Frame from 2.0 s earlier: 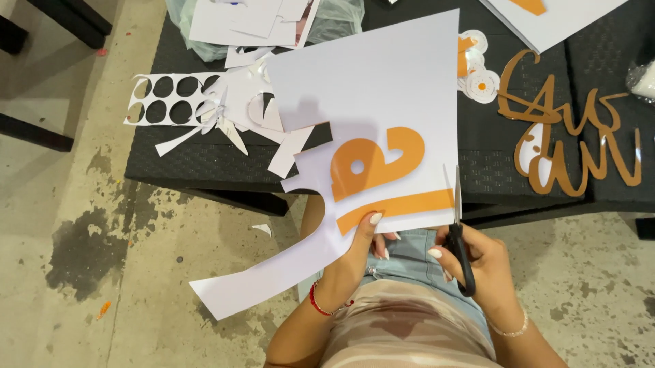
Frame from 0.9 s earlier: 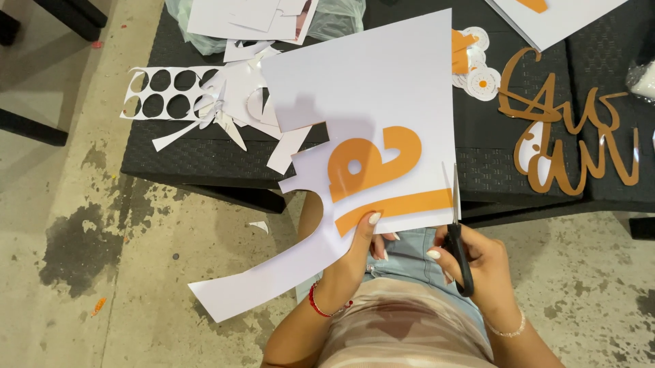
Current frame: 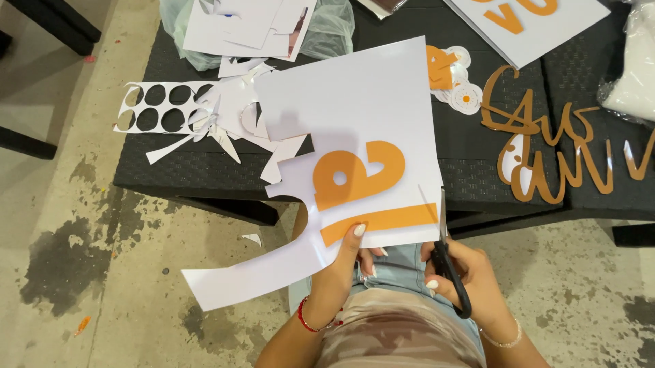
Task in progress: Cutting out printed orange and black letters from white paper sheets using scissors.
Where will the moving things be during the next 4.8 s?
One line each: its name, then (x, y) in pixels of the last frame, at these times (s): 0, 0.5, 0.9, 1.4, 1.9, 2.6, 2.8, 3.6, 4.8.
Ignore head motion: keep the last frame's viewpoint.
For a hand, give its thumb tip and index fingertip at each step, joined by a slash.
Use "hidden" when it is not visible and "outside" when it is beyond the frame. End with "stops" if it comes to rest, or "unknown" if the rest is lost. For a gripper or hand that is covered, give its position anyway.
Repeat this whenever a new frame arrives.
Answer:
white sheet with orange letters "al": (341, 158) (345, 165) (343, 164) (341, 168) (341, 164) (342, 164) (344, 164) (347, 156) (325, 142)
black-handled scissors: (443, 249) (449, 251) (447, 249) (447, 257) (445, 247) (447, 245) (446, 245) (444, 238) (416, 220)
left hand: (361, 224)/(376, 246) (365, 230)/(382, 255) (363, 231)/(379, 260) (367, 232)/(381, 253) (366, 231)/(383, 260) (367, 233)/(383, 255) (365, 231)/(377, 272) (362, 225)/(382, 254) (367, 197)/(381, 229)
right hand: (421, 277)/(425, 265) (424, 270)/(432, 268) (421, 270)/(432, 269) (425, 275)/(425, 269) (421, 267)/(426, 267) (421, 264)/(426, 262) (421, 265)/(429, 264) (418, 261)/(429, 265) (401, 235)/(398, 234)

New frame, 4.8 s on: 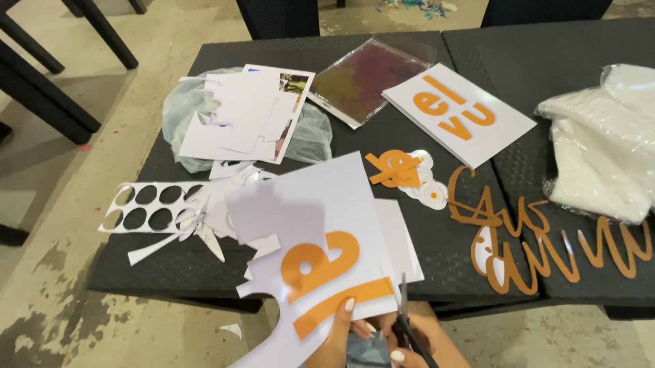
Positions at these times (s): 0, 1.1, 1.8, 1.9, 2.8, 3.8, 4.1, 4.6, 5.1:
white sheet with orange letters "al": (309, 248) (304, 295) (351, 251) (352, 254) (361, 276) (361, 270) stops
black-handled scissors: (403, 325) outside (405, 358) (399, 360) outside outside outside stops
left hand: (352, 304)/(368, 339) (356, 359)/outside (329, 327)/(334, 331) (342, 327)/(330, 337) (340, 351)/(337, 301) (340, 346)/(318, 345) stops
right hand: (389, 344)/(387, 341) outside outside outside outside outside stops

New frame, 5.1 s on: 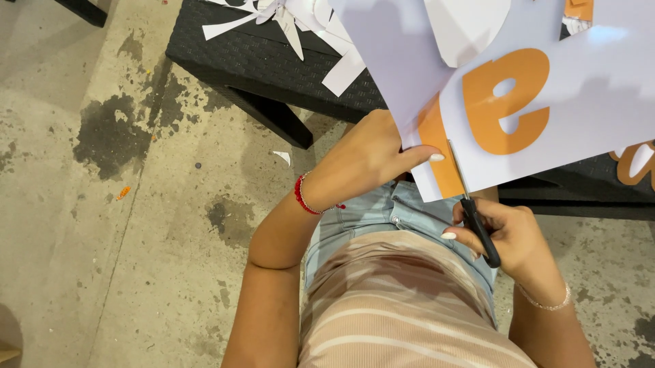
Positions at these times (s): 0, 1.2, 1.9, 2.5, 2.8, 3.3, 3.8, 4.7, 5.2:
white sheet with orange letters "al": (508, 66) (503, 74) (477, 92) (483, 100) (484, 99) (487, 121) (495, 124) (494, 128) (483, 126)
black-handled scissors: (470, 205) (472, 207) (476, 212) (471, 214) (470, 214) (481, 225) (473, 220) (466, 214) (465, 214)
left hand: (440, 149)/(402, 147) (439, 152)/(418, 158) (437, 163)/(437, 171) (437, 177)/(436, 183) (439, 177)/(437, 180) (446, 189)/(450, 199) (433, 186)/(436, 201) (433, 187)/(427, 207) (431, 163)/(411, 191)
right hand: (445, 234)/(458, 229) (447, 234)/(461, 229) (460, 236)/(460, 232) (452, 236)/(463, 238) (451, 239)/(466, 242) (479, 255)/(481, 255) (454, 250)/(451, 232) (459, 238)/(484, 240) (458, 241)/(475, 240)

